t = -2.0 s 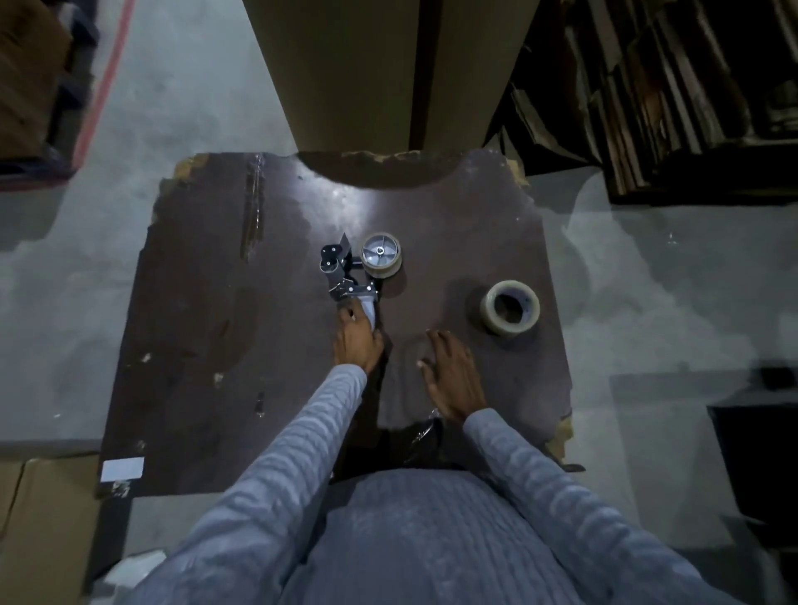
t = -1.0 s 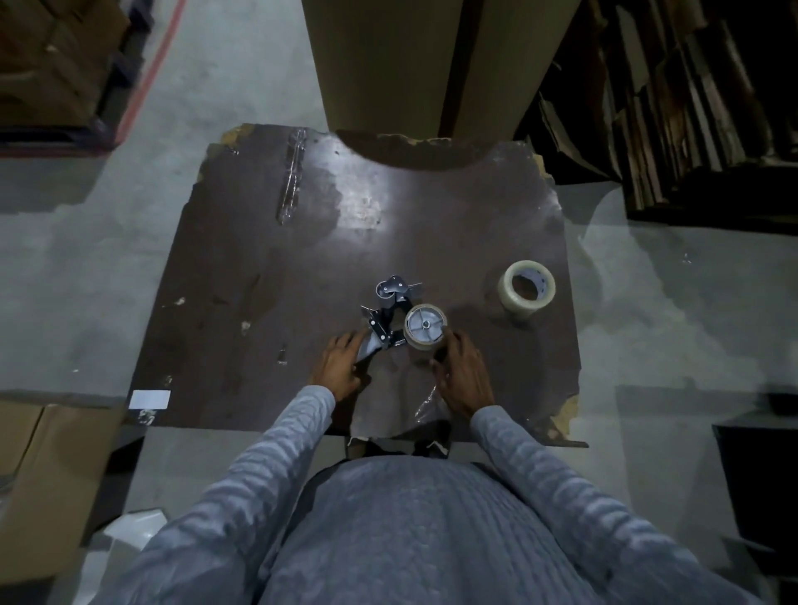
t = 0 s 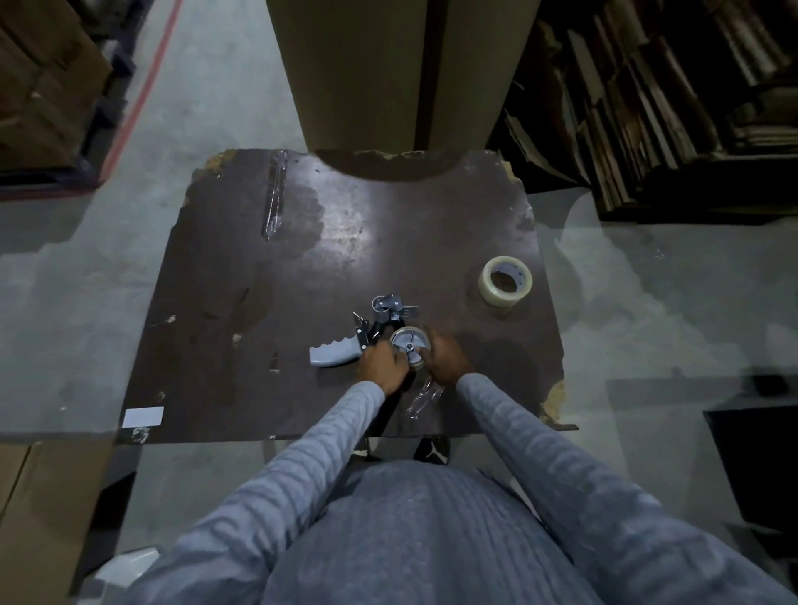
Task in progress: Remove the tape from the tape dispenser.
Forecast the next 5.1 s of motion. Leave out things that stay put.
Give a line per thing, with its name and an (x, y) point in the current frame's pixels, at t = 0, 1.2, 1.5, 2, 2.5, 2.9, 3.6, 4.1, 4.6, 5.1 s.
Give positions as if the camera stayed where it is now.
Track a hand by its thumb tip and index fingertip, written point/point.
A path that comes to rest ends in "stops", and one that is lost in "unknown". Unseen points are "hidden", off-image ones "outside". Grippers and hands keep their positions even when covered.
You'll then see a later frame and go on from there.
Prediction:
left hand: (400, 350)/(392, 352) (398, 343)/(396, 339) (399, 344)/(394, 340) (403, 350)/(393, 339) (404, 346)/(395, 342) (403, 342)/(395, 338) (405, 351)/(389, 345) (399, 350)/(363, 322) (399, 347)/(353, 310) (390, 353)/(390, 345)
right hand: (418, 347)/(421, 330) (424, 342)/(426, 342) (426, 345)/(424, 344) (421, 346)/(424, 349) (423, 342)/(422, 345) stops

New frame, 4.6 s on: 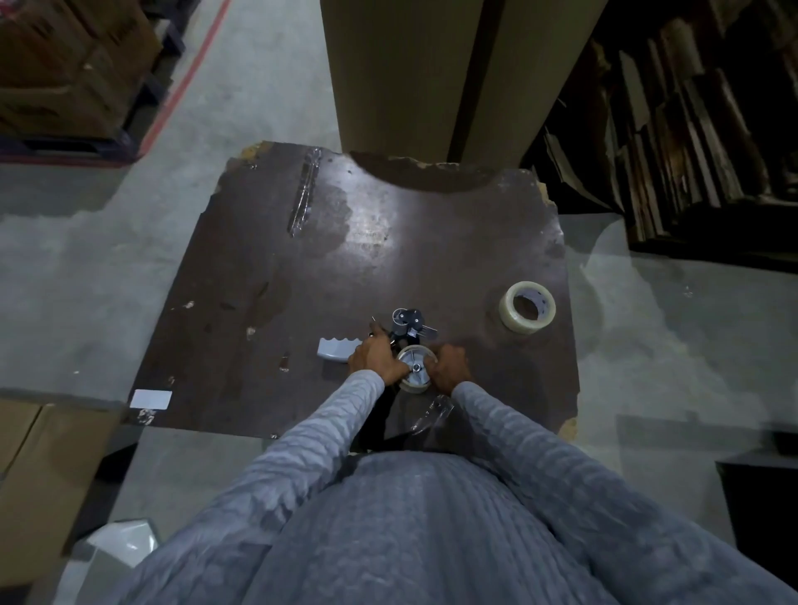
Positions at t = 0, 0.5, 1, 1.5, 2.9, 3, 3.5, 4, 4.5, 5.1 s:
tape dispenser with grey handle: (391, 341) (391, 341) (389, 343) (399, 346) (399, 352) (399, 353) (401, 351) stops
nearly empty brown tape roll: (416, 368) (419, 367) (417, 369) (410, 368) (418, 368) (418, 368) (421, 366) (426, 360) stops
left hand: (412, 364)/(369, 320) (402, 369)/(403, 361) (402, 365)/(402, 359) (388, 373)/(420, 320) (388, 389)/(414, 316) (388, 389)/(414, 316) (392, 389)/(414, 316) (396, 389)/(413, 314) (395, 390)/(416, 316) (406, 388)/(413, 310)
right hand: (430, 357)/(429, 357) (431, 357)/(433, 359) (433, 357)/(435, 360) (390, 380)/(407, 341) (398, 387)/(413, 346) (397, 388)/(413, 345) (402, 386)/(414, 347) (405, 381)/(430, 347) (404, 384)/(429, 352) (412, 380)/(438, 336)

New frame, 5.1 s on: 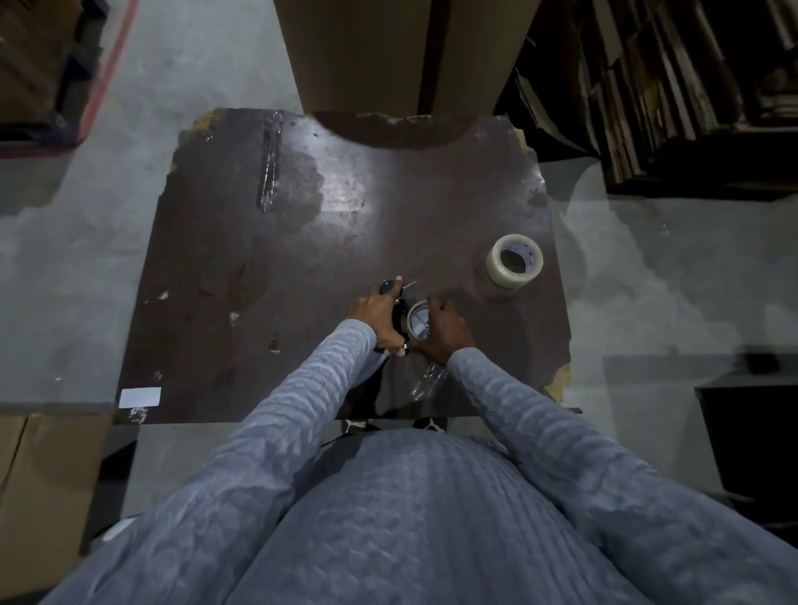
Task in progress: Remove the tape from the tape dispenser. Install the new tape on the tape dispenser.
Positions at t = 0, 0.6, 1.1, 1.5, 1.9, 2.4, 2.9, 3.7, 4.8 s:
nearly empty brown tape roll: (423, 321) (424, 320) (425, 312) (429, 305) (420, 297) (289, 326) (216, 357) (215, 349) (215, 349)
full roll of clear tape: (514, 261) (514, 261) (514, 261) (514, 261) (514, 261) (514, 261) (514, 261) (514, 261) (512, 308)
left hand: (402, 355)/(401, 276) (402, 355)/(402, 279) (407, 351)/(399, 276) (410, 353)/(402, 276) (393, 334)/(379, 281) (258, 356)/(243, 332) (193, 408)/(181, 393) (351, 326)/(346, 307) (508, 331)/(495, 304)
right hand: (407, 347)/(429, 300) (411, 346)/(431, 308) (405, 331)/(434, 300) (412, 331)/(437, 288) (411, 322)/(425, 278) (282, 353)/(269, 304) (215, 374)/(194, 334) (379, 320)/(369, 294) (529, 332)/(542, 298)

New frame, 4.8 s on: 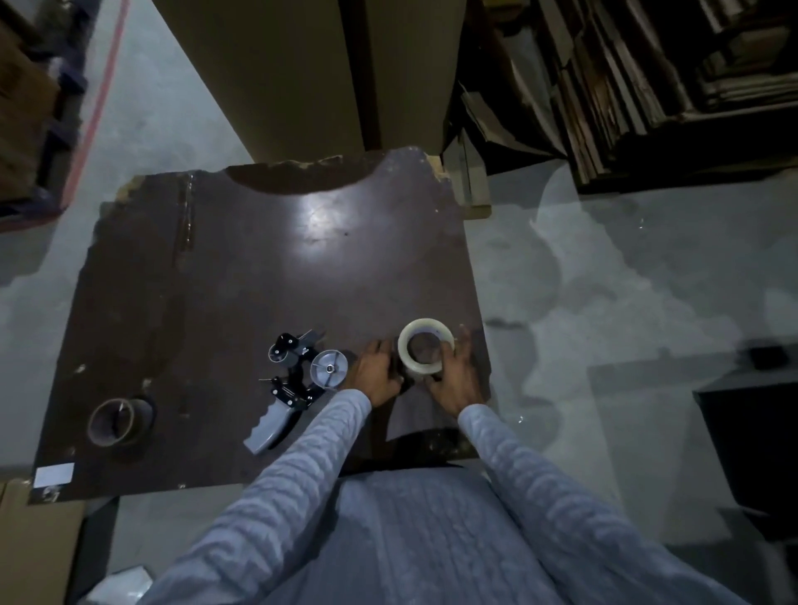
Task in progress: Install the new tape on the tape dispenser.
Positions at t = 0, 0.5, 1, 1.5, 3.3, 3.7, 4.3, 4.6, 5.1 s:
tape dispenser with grey handle: (295, 380) (295, 380) (295, 380) (295, 380) (295, 380) (295, 380) (295, 380) (286, 365) (291, 363)
full roll of clear tape: (425, 346) (418, 358) (350, 367) (320, 363) (329, 361) (331, 364) stops
left hand: (402, 378)/(393, 348) (419, 394)/(401, 355) (349, 411)/(318, 350) (309, 410)/(292, 341) (312, 394)/(301, 349) (314, 403)/(299, 348) (312, 408)/(298, 347) (310, 401)/(301, 340) (304, 402)/(305, 347)
right hand: (429, 375)/(444, 336) (419, 392)/(430, 353) (349, 406)/(358, 346) (311, 403)/(324, 337) (320, 400)/(338, 337) (326, 401)/(344, 343) (316, 405)/(335, 345) (316, 408)/(328, 338) (313, 408)/(342, 340)

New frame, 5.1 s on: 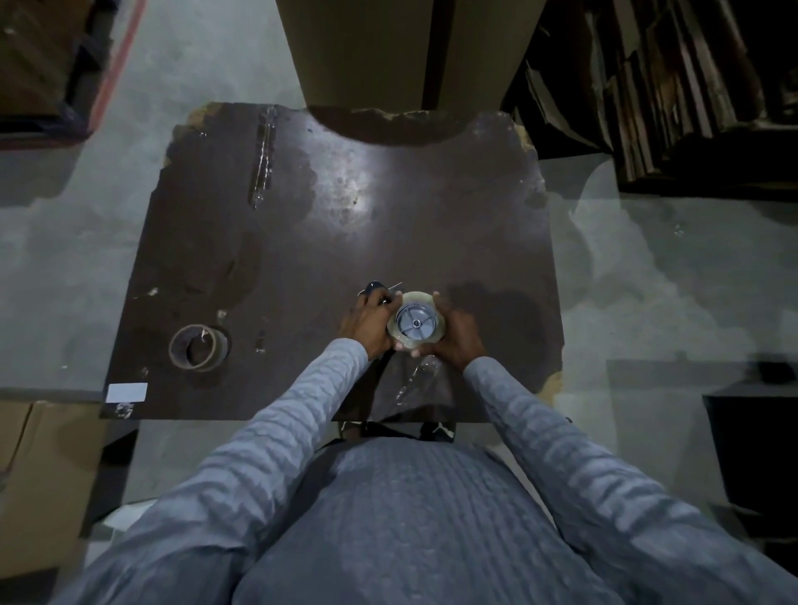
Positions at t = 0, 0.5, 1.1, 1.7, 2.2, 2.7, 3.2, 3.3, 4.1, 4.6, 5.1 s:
tape dispenser with grey handle: (378, 312) (378, 315) (373, 315) (368, 311) (368, 313) (369, 313) (369, 312) (369, 313) (372, 328) stops
left hand: (397, 349)/(400, 297) (406, 341)/(405, 307) (401, 349)/(402, 287) (400, 342)/(393, 284) (413, 339)/(389, 298) (405, 342)/(391, 284) (408, 342)/(386, 286) (409, 342)/(385, 287) (399, 346)/(396, 287) stops
right hand: (410, 355)/(437, 294) (420, 347)/(430, 317) (433, 349)/(434, 290) (433, 334)/(420, 279) (426, 332)/(429, 305) (428, 333)/(425, 284) (429, 329)/(423, 280) (428, 327)/(422, 279) (416, 347)/(425, 289) (426, 336)/(427, 282) (426, 335)/(425, 283)

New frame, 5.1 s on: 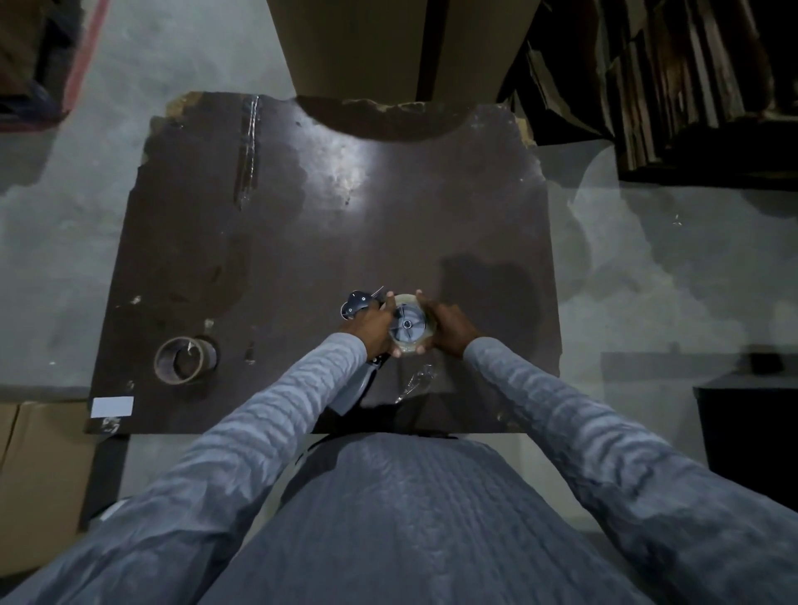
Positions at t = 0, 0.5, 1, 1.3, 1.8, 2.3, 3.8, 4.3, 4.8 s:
tape dispenser with grey handle: (367, 336) (364, 338) (363, 340) (364, 337) (365, 335) (365, 340) (397, 353) stops
full roll of clear tape: (409, 322) (408, 326) (405, 334) (406, 331) (406, 329) (403, 337) (419, 320) (409, 313) (406, 312)
left hand: (393, 354)/(389, 292) (385, 348)/(395, 292) (397, 361)/(381, 303) (390, 355)/(383, 300) (388, 350)/(379, 298) (376, 344)/(378, 314) (390, 375)/(377, 372) (405, 349)/(383, 297) (407, 349)/(383, 298)
right hand: (421, 347)/(421, 292) (414, 353)/(425, 295) (407, 363)/(421, 302) (407, 355)/(419, 307) (407, 353)/(420, 305) (410, 362)/(419, 310) (400, 380)/(422, 326) (407, 387)/(411, 325) (406, 386)/(409, 324)

